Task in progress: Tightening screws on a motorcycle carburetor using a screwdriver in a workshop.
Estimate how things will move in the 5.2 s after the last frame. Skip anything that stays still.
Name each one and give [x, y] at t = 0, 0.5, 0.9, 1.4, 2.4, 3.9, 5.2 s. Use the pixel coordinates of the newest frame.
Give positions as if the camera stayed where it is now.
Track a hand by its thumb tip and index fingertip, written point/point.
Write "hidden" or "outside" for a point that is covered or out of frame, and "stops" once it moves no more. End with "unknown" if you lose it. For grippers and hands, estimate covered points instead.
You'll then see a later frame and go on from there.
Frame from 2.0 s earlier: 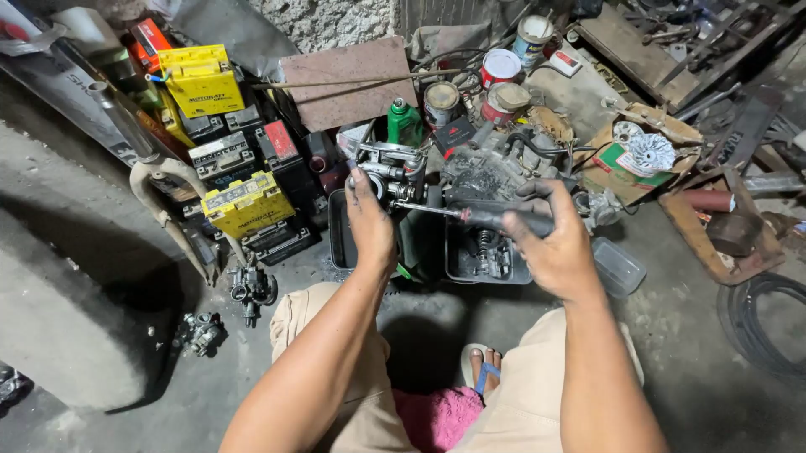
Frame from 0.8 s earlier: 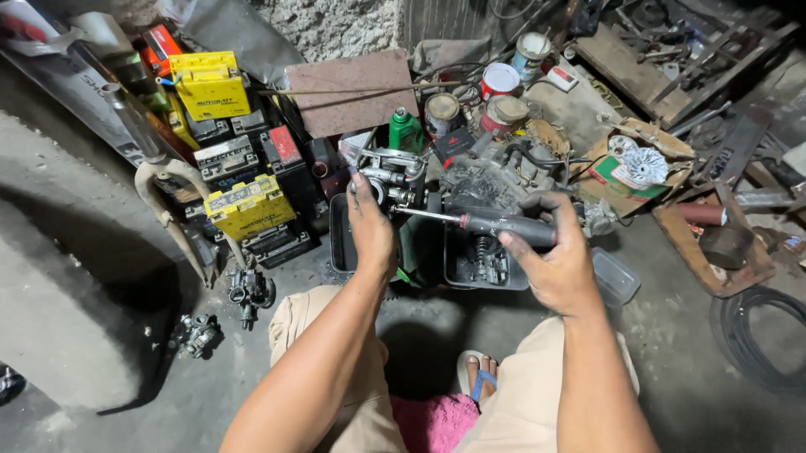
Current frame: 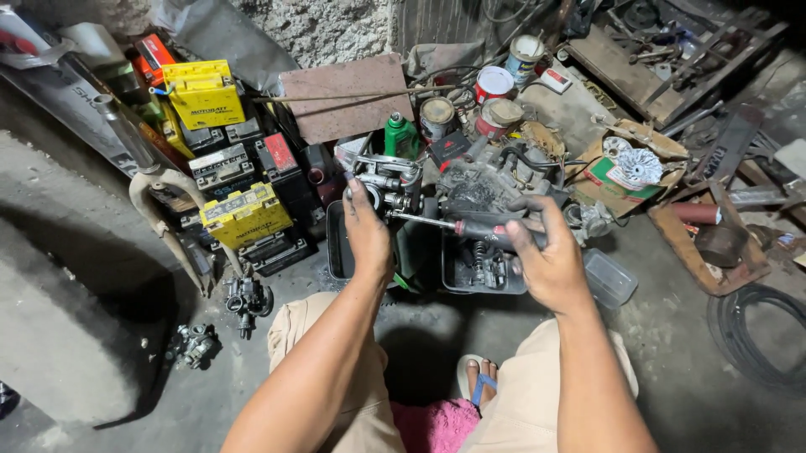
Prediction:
right hand: [513, 222]/[512, 207] [505, 241]/[518, 213] [502, 233]/[517, 210] [501, 225]/[511, 209] [500, 234]/[508, 214] [497, 228]/[521, 197] [499, 223]/[508, 206]

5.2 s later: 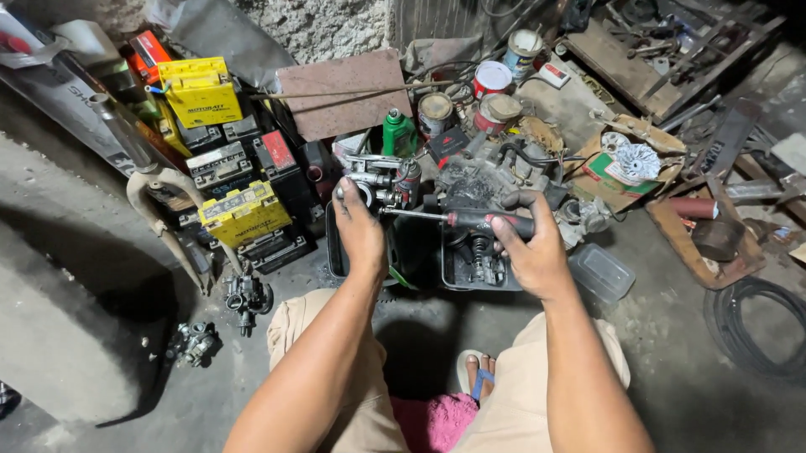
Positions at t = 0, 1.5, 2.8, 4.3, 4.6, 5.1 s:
right hand: [497, 219]/[505, 203] [501, 227]/[514, 209] [501, 203]/[492, 193] [492, 222]/[508, 198] [500, 211]/[509, 192] [508, 203]/[502, 201]

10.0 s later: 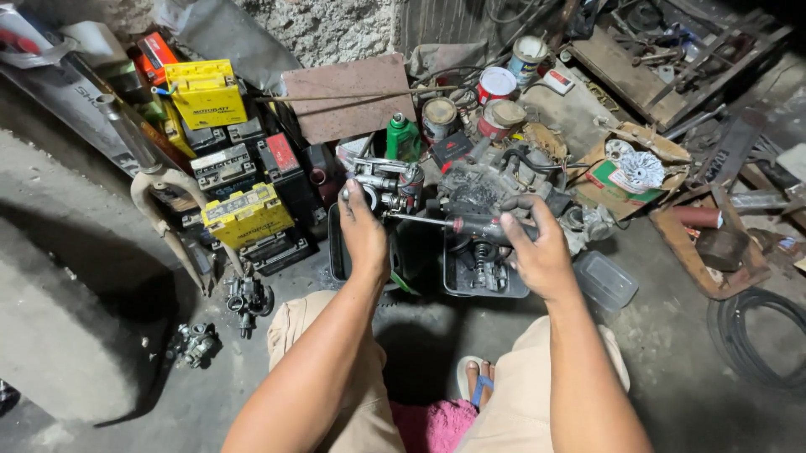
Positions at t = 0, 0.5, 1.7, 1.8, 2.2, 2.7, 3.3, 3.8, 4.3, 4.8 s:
right hand: [510, 215]/[509, 206] [498, 239]/[516, 210] [491, 227]/[504, 204] [490, 227]/[505, 201] [509, 218]/[510, 206] [504, 233]/[509, 214] [509, 220]/[510, 207] [496, 229]/[510, 206] [510, 209]/[510, 202] [502, 220]/[511, 206]

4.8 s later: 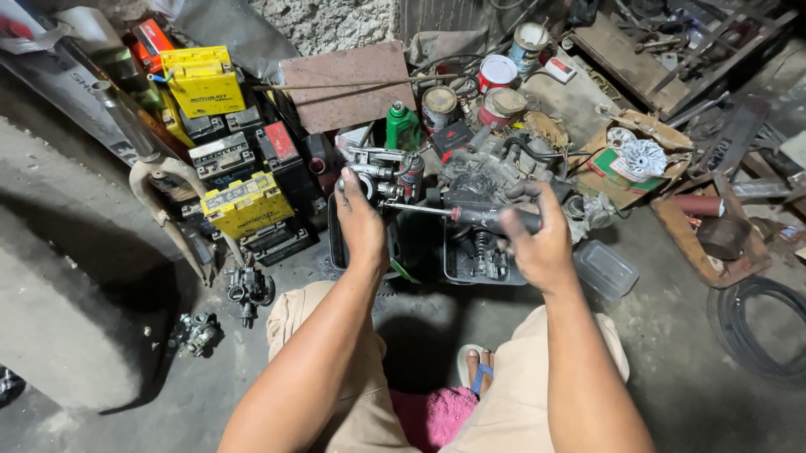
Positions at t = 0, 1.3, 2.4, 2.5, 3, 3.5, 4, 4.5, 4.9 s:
left hand: [347, 173]/[348, 174] [349, 171]/[349, 172] [348, 172]/[351, 173] [349, 172]/[351, 172] [345, 176]/[346, 176] [351, 178]/[348, 180] [351, 181]/[349, 182] [358, 185]/[355, 189] [360, 186]/[356, 189]
right hand: [502, 209]/[511, 195] [519, 198]/[516, 196] [495, 215]/[516, 184] [513, 199]/[510, 194] [495, 222]/[516, 198] [506, 214]/[515, 196] [506, 212]/[507, 207] [503, 220]/[513, 203] [512, 210]/[512, 207]

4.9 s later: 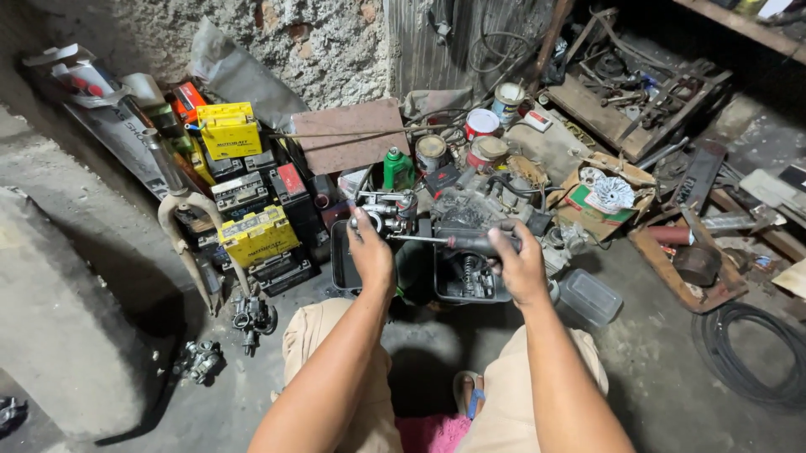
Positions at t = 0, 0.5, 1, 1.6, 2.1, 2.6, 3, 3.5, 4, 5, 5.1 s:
right hand: [492, 231]/[493, 229] [490, 226]/[491, 223] [472, 232]/[486, 219] [483, 227]/[488, 224] [486, 225]/[486, 227] [493, 221]/[490, 224] [489, 225]/[488, 225] [496, 226]/[485, 231] [487, 239]/[493, 229] [484, 234]/[486, 228] [486, 232]/[487, 228]

